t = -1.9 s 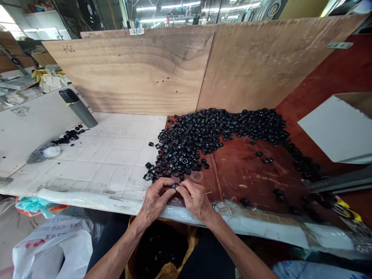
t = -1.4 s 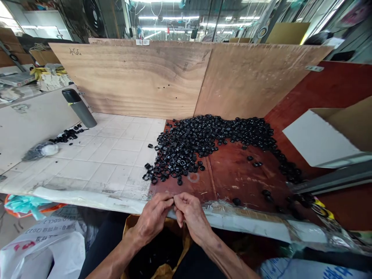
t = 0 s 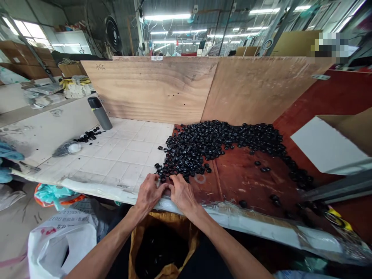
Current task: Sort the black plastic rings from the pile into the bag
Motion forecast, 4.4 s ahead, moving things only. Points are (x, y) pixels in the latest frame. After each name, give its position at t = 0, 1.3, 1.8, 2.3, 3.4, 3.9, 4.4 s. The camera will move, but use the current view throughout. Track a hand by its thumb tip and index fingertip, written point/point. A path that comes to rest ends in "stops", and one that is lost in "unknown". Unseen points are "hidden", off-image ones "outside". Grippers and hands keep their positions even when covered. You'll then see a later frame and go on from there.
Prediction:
left hand: (164, 183)/(159, 179) (164, 185)/(164, 179) (164, 185)/(165, 180) (164, 185)/(164, 180) (164, 190)/(163, 184) (167, 185)/(169, 179) (169, 185)/(168, 177)
right hand: (173, 185)/(170, 181) (170, 181)/(165, 179) (168, 182)/(166, 180) (169, 181)/(168, 184) (187, 186)/(188, 183) (178, 182)/(173, 177) (176, 182)/(170, 178)

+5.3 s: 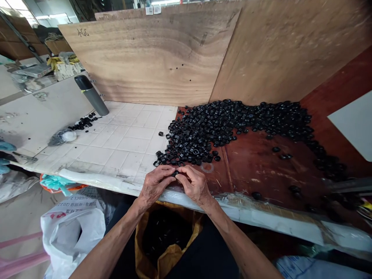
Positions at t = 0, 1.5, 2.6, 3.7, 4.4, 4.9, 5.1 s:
black plastic rings: (175, 173) (175, 172) (174, 182) hidden hidden hidden hidden
left hand: (173, 179)/(176, 172) (174, 177)/(173, 174) (171, 185)/(171, 182) (167, 173)/(167, 167) (171, 174)/(176, 175) (171, 175)/(172, 171) (172, 175)/(173, 168)
right hand: (179, 174)/(176, 173) (179, 174)/(178, 166) (178, 186)/(174, 184) (180, 171)/(177, 168) (181, 171)/(176, 166) (179, 174)/(173, 170) (178, 174)/(174, 170)

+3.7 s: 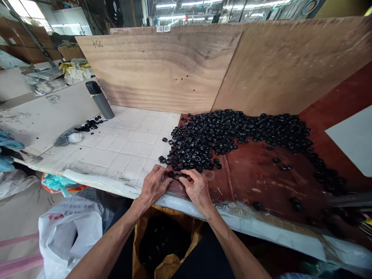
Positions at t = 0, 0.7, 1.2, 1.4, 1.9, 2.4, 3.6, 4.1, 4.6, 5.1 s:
black plastic rings: (176, 176) (178, 175) (177, 178) (176, 176) (176, 178) (176, 178) (170, 194) (175, 208) hidden hidden
left hand: (169, 178)/(169, 172) (173, 180)/(177, 180) (173, 181)/(174, 177) (174, 181)/(175, 174) (176, 182)/(178, 177) (176, 183)/(176, 177) (169, 199)/(170, 194) (175, 214)/(174, 209) (167, 241)/(184, 243) (190, 174)/(188, 172)
right hand: (182, 177)/(180, 173) (183, 177)/(178, 172) (181, 179)/(176, 175) (181, 179)/(176, 175) (180, 178)/(179, 174) (181, 176)/(181, 186) (173, 196)/(171, 197) (179, 212)/(176, 210) (173, 229)/(176, 238) (201, 172)/(202, 168)

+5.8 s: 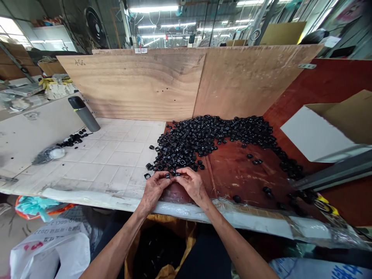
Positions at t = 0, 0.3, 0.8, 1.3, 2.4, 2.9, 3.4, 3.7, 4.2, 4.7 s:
black plastic rings: (173, 175) (172, 177) (172, 180) (173, 180) (172, 179) (170, 186) hidden hidden hidden hidden
black plastic rings: hidden hidden hidden hidden hidden hidden hidden (175, 174) (170, 181) (172, 181)
left hand: (170, 179)/(169, 174) (173, 183)/(172, 176) (174, 183)/(174, 178) (174, 183)/(173, 178) (173, 183)/(173, 177) (168, 189)/(172, 183) (169, 180)/(171, 174) (170, 176)/(176, 172) (164, 184)/(165, 176) (170, 185)/(170, 178)
right hand: (178, 178)/(177, 173) (176, 179)/(174, 177) (173, 179)/(177, 185) (175, 181)/(173, 180) (174, 181)/(177, 186) (172, 184)/(173, 188) (182, 177)/(181, 174) (179, 175)/(179, 175) (180, 173)/(180, 170) (178, 178)/(175, 174)

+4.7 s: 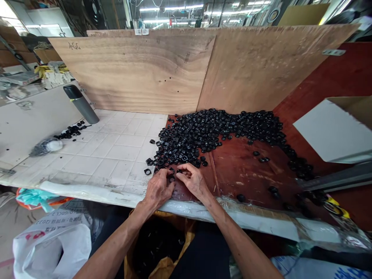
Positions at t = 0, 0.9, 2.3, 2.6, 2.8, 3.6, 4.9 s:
left hand: (171, 182)/(171, 174) (173, 180)/(170, 175) (172, 179)/(171, 175) (172, 180)/(171, 174) (171, 180)/(171, 175) (173, 180)/(173, 175) (148, 179)/(144, 172)
right hand: (179, 174)/(177, 170) (176, 178)/(173, 176) (177, 176)/(173, 174) (177, 176)/(172, 174) (177, 176)/(172, 174) (176, 176)/(172, 175) (194, 170)/(195, 164)

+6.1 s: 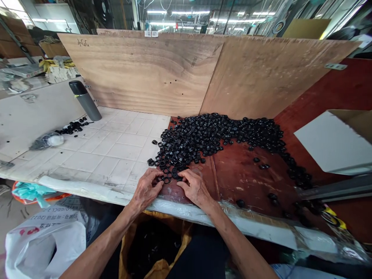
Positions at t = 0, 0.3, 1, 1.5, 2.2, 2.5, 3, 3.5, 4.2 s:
black plastic rings: (166, 180) (166, 180) (162, 178) (164, 180) (164, 177) (162, 178) (159, 207) (161, 212) (158, 217)
left hand: (161, 181)/(165, 175) (162, 183)/(164, 175) (163, 183)/(163, 177) (164, 183)/(165, 179) (161, 181)/(161, 176) (162, 182)/(163, 177) (158, 213)/(160, 206) (161, 218)/(162, 211) (157, 224)/(157, 219)
right hand: (180, 180)/(178, 177) (179, 180)/(176, 177) (166, 179)/(164, 178) (167, 177)/(165, 178) (164, 182)/(167, 185) (166, 181)/(165, 180) (162, 211)/(161, 210) (164, 211)/(166, 214) (161, 220)/(162, 223)

